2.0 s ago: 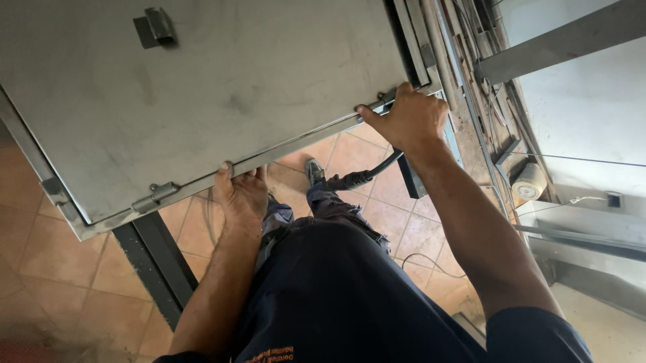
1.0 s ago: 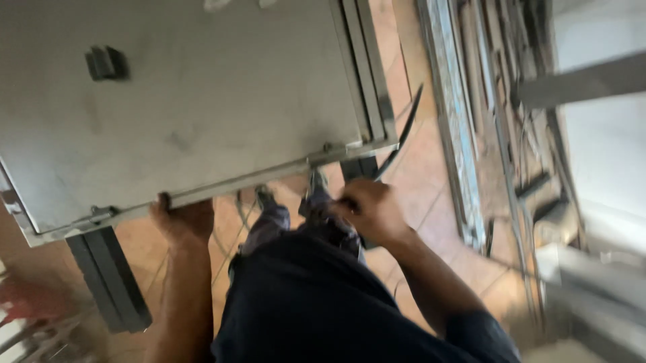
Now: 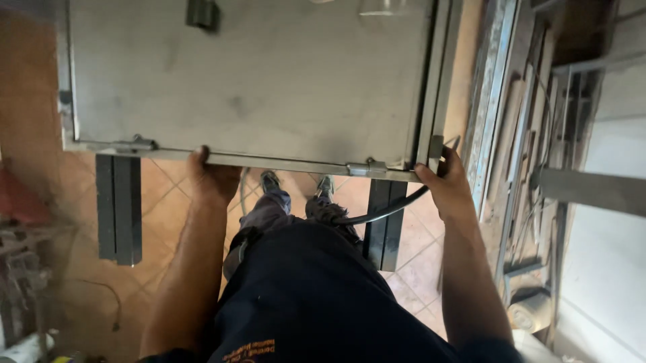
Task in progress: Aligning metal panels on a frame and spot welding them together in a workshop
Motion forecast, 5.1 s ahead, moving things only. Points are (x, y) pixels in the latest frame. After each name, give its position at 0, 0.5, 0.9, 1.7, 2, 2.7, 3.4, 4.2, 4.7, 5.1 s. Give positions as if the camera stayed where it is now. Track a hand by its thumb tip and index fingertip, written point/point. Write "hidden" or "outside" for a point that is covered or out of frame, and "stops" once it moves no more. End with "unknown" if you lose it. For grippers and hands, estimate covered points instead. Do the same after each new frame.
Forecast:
grey steel panel with handle and chalk marks: (247, 76) (244, 34) stops
left hand: (205, 142)/(213, 138) (241, 179)/(253, 177) (198, 240)/(208, 230) outside outside outside outside outside outside outside
right hand: (410, 165)/(428, 145) (430, 160)/(447, 141) (238, 213)/(238, 204) outside outside outside outside outside outside outside

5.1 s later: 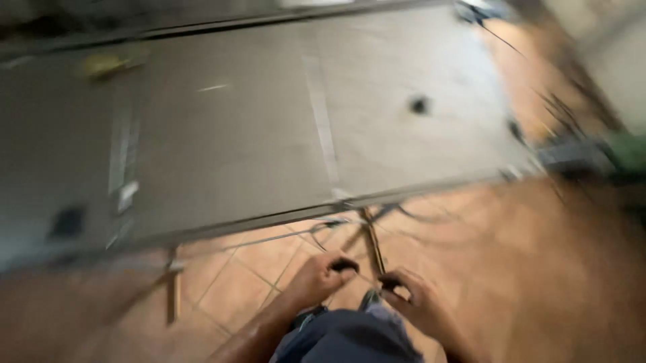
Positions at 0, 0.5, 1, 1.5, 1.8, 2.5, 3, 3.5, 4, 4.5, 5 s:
grey steel panel with handle and chalk marks: (414, 101) (414, 101) (414, 101) (405, 90) (406, 91) (408, 91) (410, 93) (407, 94) (408, 93) (412, 89) (413, 96)
left hand: (356, 274)/(360, 269) (499, 239)/(498, 236) (431, 175)/(418, 166) (364, 155)/(339, 151) (362, 153)/(344, 148) (361, 153)/(345, 147) (359, 154)/(345, 148) (359, 158)/(343, 149) (359, 159)/(344, 150) (360, 156)/(344, 150) (362, 153)/(346, 148)
right hand: (384, 292)/(381, 282) (518, 281)/(514, 275) (538, 169)/(532, 165) (495, 96)/(493, 93) (485, 97)/(474, 97) (484, 97)/(475, 97) (485, 96)/(475, 97) (477, 105)/(471, 105) (477, 105)/(473, 104) (485, 99)/(473, 99) (484, 99)/(473, 101)

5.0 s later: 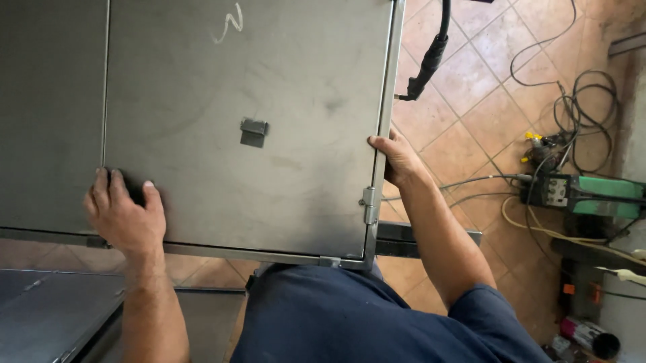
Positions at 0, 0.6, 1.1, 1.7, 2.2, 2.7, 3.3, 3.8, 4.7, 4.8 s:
grey steel panel with handle and chalk marks: (247, 116) (268, 198) stops
left hand: (145, 183)/(117, 173) (119, 207)/(108, 188) (24, 224)/(18, 208) (8, 247)/(11, 227) (42, 302)/(48, 285) outside/(166, 356) outside outside (438, 360)/(438, 341) (424, 348)/(423, 327)
right hand: (370, 141)/(368, 130) (391, 152)/(408, 134) (179, 234)/(180, 220) (97, 222)/(95, 220) (157, 283)/(157, 275) (213, 358)/(219, 345) outside outside (492, 354)/(484, 344) (487, 350)/(480, 341)

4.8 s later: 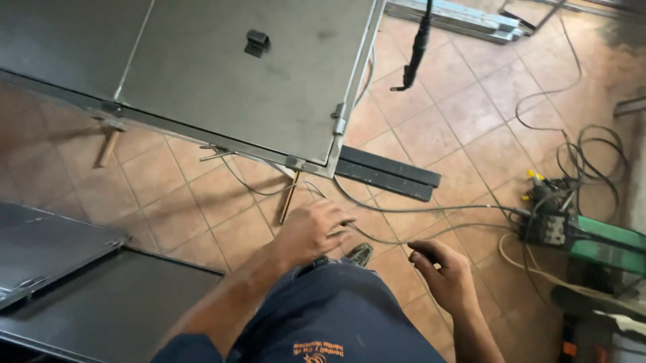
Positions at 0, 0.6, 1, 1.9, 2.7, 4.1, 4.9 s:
left hand: (350, 232)/(354, 215) (319, 151)/(319, 112) (329, 140)/(336, 98) (333, 142)/(340, 101) (332, 144)/(340, 98) (336, 142)/(343, 102) (281, 160)/(277, 144)
right hand: (413, 253)/(409, 246) (379, 201)/(379, 191) (379, 177)/(381, 168) (386, 166)/(382, 160) (385, 164)/(382, 159) (382, 171)/(380, 165) (331, 178)/(326, 172)

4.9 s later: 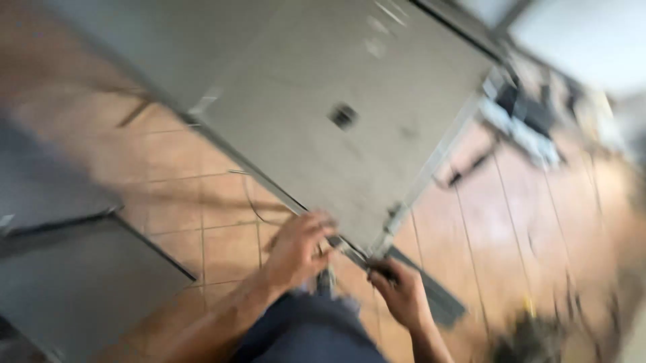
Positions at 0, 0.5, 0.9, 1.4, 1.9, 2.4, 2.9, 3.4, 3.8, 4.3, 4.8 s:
left hand: (340, 247)/(339, 228) (196, 227)/(196, 212) outside (11, 190)/(18, 176) (13, 135)/(14, 125) (25, 72)/(27, 40) (55, 54)/(81, 42) (39, 56)/(70, 55) (29, 72)/(62, 81) (72, 117)/(105, 132) (193, 187)/(218, 192)
right hand: (373, 272)/(369, 264) (248, 233)/(244, 228) (37, 174)/(44, 174) (55, 179)/(59, 177) (92, 140)/(90, 140) (61, 93)/(65, 90) (50, 71)/(62, 72) (59, 73)/(69, 72) (53, 100)/(64, 99) (91, 164)/(104, 165) (220, 238)/(229, 234)

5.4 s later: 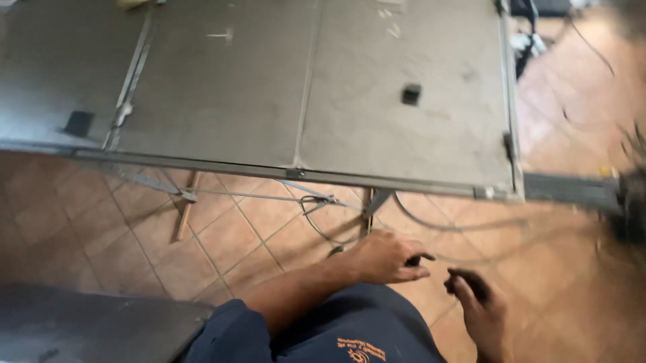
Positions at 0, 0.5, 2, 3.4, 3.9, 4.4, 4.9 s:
black welding torch: (522, 61) (522, 61) (522, 61) (522, 61) (522, 61) (534, 71) outside
left hand: (427, 274)/(433, 259) (453, 213)/(457, 206) (472, 164)/(464, 161) (630, 157)/(625, 148) (603, 86)/(582, 84) (541, 69)/(522, 74) outside
right hand: (459, 278)/(452, 270) (467, 240)/(462, 233) (531, 181)/(520, 163) outside outside outside outside

